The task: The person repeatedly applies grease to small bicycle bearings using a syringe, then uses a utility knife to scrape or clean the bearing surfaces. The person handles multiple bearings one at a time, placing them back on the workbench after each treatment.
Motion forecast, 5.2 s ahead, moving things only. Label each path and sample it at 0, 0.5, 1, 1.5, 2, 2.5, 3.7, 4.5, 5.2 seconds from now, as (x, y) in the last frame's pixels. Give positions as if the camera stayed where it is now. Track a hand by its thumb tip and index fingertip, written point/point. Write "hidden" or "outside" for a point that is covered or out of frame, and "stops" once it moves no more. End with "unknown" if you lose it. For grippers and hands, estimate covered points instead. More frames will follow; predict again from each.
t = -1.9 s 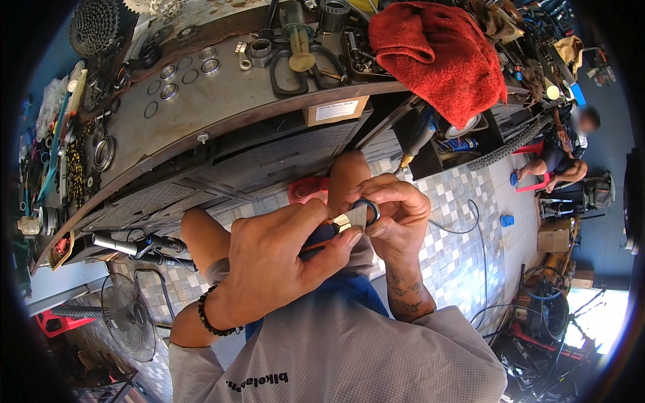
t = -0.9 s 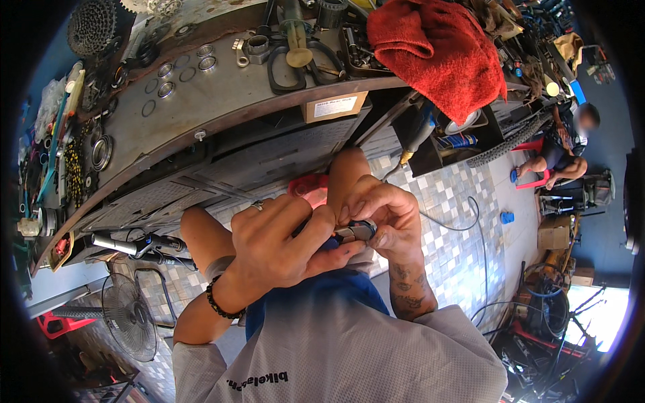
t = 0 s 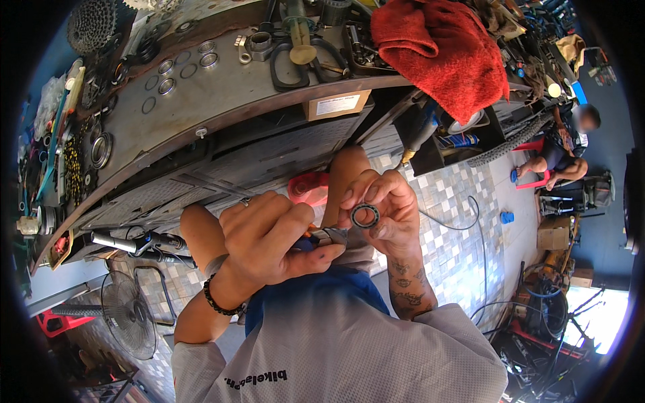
orange and blue utility knife: (310, 237) (317, 228) (297, 231) (292, 217) (284, 215) (282, 215) (229, 277) (243, 270) (69, 194)
small steel bearing: (365, 216) (351, 215) (360, 211) (345, 212) (331, 194) (330, 200) (123, 113) (172, 113) (172, 113)
small steel bearing: (167, 87) (167, 87) (167, 87) (167, 87) (167, 87) (167, 87) (167, 87) (167, 87) (152, 95)
thin bearing seal ring: (336, 237) (350, 217) (361, 210) (342, 211) (329, 193) (328, 200) hidden (172, 112) (172, 112)
left hand: (349, 250)/(308, 217) (343, 234)/(320, 203) (333, 240)/(314, 207) (330, 215)/(332, 213) (319, 203)/(318, 201) (319, 203)/(315, 197) (239, 244)/(247, 254) (255, 243)/(257, 240) (108, 186)/(76, 155)
right hand: (375, 236)/(370, 198) (354, 238)/(358, 201) (360, 234)/(369, 194) (344, 231)/(357, 195) (338, 205)/(343, 197) (334, 201)/(340, 193) (133, 109)/(135, 97) (181, 85)/(179, 73) (152, 101)/(155, 84)

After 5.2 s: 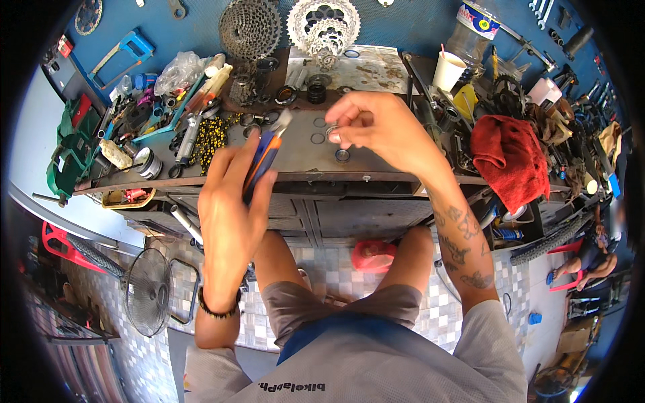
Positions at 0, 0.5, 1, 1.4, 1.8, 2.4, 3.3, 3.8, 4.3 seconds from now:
orange and blue utility knife: (262, 161) (296, 128) (301, 143) (301, 143) (301, 143) (301, 143) hidden hidden hidden
grease syringe: (428, 119) (428, 119) (428, 119) (449, 126) (404, 71) (283, 93) (372, 158) (384, 167) (388, 168)
small steel bearing: (333, 134) (359, 167) (370, 184) (402, 261) (420, 266) (422, 238) (412, 239) stops
left hand: (267, 177)/(254, 136) (286, 144)/(281, 124) (327, 137)/(335, 114) (423, 155)/(451, 147) (414, 63)/(405, 54) (208, 8)/(290, 6) (351, 74)/(459, 100) (396, 104)/(391, 167) (407, 107)/(398, 168)
right hand: (335, 139)/(336, 127) (372, 163)/(361, 151) (387, 189)/(377, 170) (405, 269)/(407, 259) (417, 275)/(422, 268) (421, 248)/(423, 235) (421, 251)/(419, 223) (417, 251)/(419, 223) (422, 253)/(425, 224)

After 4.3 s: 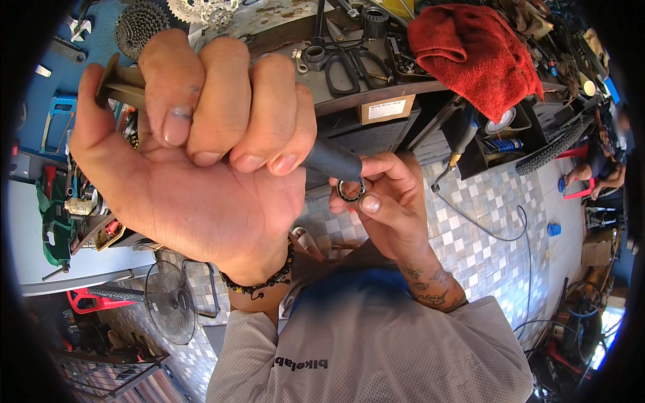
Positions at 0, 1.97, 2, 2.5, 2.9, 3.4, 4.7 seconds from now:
grease syringe: (234, 123) (228, 136) (227, 137) (226, 133) (225, 130) (222, 134) (227, 137)
small steel bearing: (351, 187) (353, 194) (353, 194) (355, 189) (357, 188) (358, 186) (361, 179)
left hand: (98, 86)/(161, 148) (96, 101)/(154, 165) (97, 99)/(154, 164) unknown

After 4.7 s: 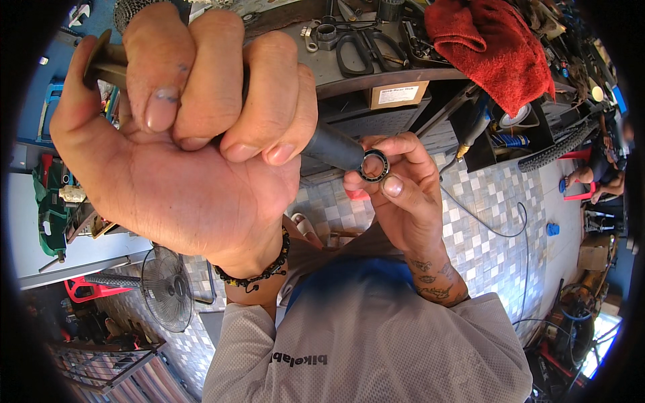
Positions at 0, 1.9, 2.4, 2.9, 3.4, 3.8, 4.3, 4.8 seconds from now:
left hand: (97, 55)/(146, 130) (107, 48)/(149, 131) (108, 40)/(153, 130) (94, 54)/(161, 133) (97, 61)/(160, 135) (95, 56)/(158, 136) (96, 55)/(162, 133) (121, 15)/(167, 111)
right hand: (384, 186)/(381, 145) (378, 192)/(386, 146) (373, 191)/(387, 146) (368, 196)/(386, 152) (369, 197)/(386, 151) (368, 198)/(386, 153) stops

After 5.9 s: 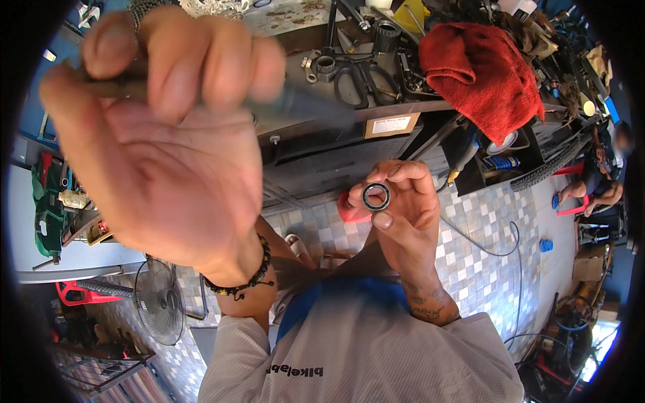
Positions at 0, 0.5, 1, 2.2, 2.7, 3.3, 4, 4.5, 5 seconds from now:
grease syringe: (217, 93) (381, 48) (329, 61) stops
small steel bearing: (376, 196) (410, 192) (289, 213) (195, 205) (202, 195) (205, 203) (208, 199) (232, 187) (239, 191)
thin bearing seal ring: hidden (219, 110) (219, 110) (216, 111) (228, 182) (216, 197) (223, 191) (245, 180) (248, 183)
left hand: (63, 110)/(143, 61) (346, 105)/(383, 83) (271, 213)/(296, 202) (200, 210)/(209, 207) (203, 202)/(215, 194) (211, 206)/(228, 206) (221, 208)/(220, 194) (238, 198)/(240, 182) (245, 191)/(248, 184)
right hand: (376, 217)/(392, 172) (402, 208)/(427, 165) (308, 226)/(302, 186) (224, 121)/(221, 107) (242, 193)/(234, 181) (234, 206)/(216, 188) (241, 204)/(229, 184) (258, 188)/(257, 173) (257, 187)/(258, 176)

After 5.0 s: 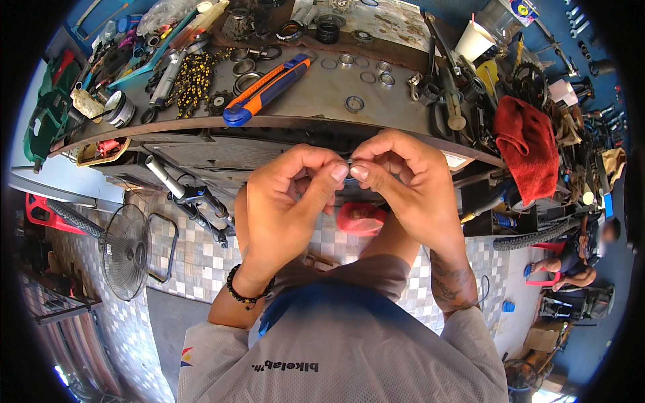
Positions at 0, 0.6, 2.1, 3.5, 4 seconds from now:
grease syringe: (450, 98) (450, 98) (450, 98) (411, 18) (367, 39)
small steel bearing: (349, 167) (342, 169) (347, 96) stops
small steel bearing: (346, 60) (346, 60) (345, 65) (389, 238) (395, 215)
left hand: (338, 169)/(341, 163) (337, 176)/(336, 168) (286, 182)/(292, 180) (400, 6)/(387, 2) unknown
right hand: (355, 170)/(357, 160) (354, 170)/(356, 164) (348, 66)/(354, 58) (395, 239)/(392, 236) (404, 225)/(404, 202)

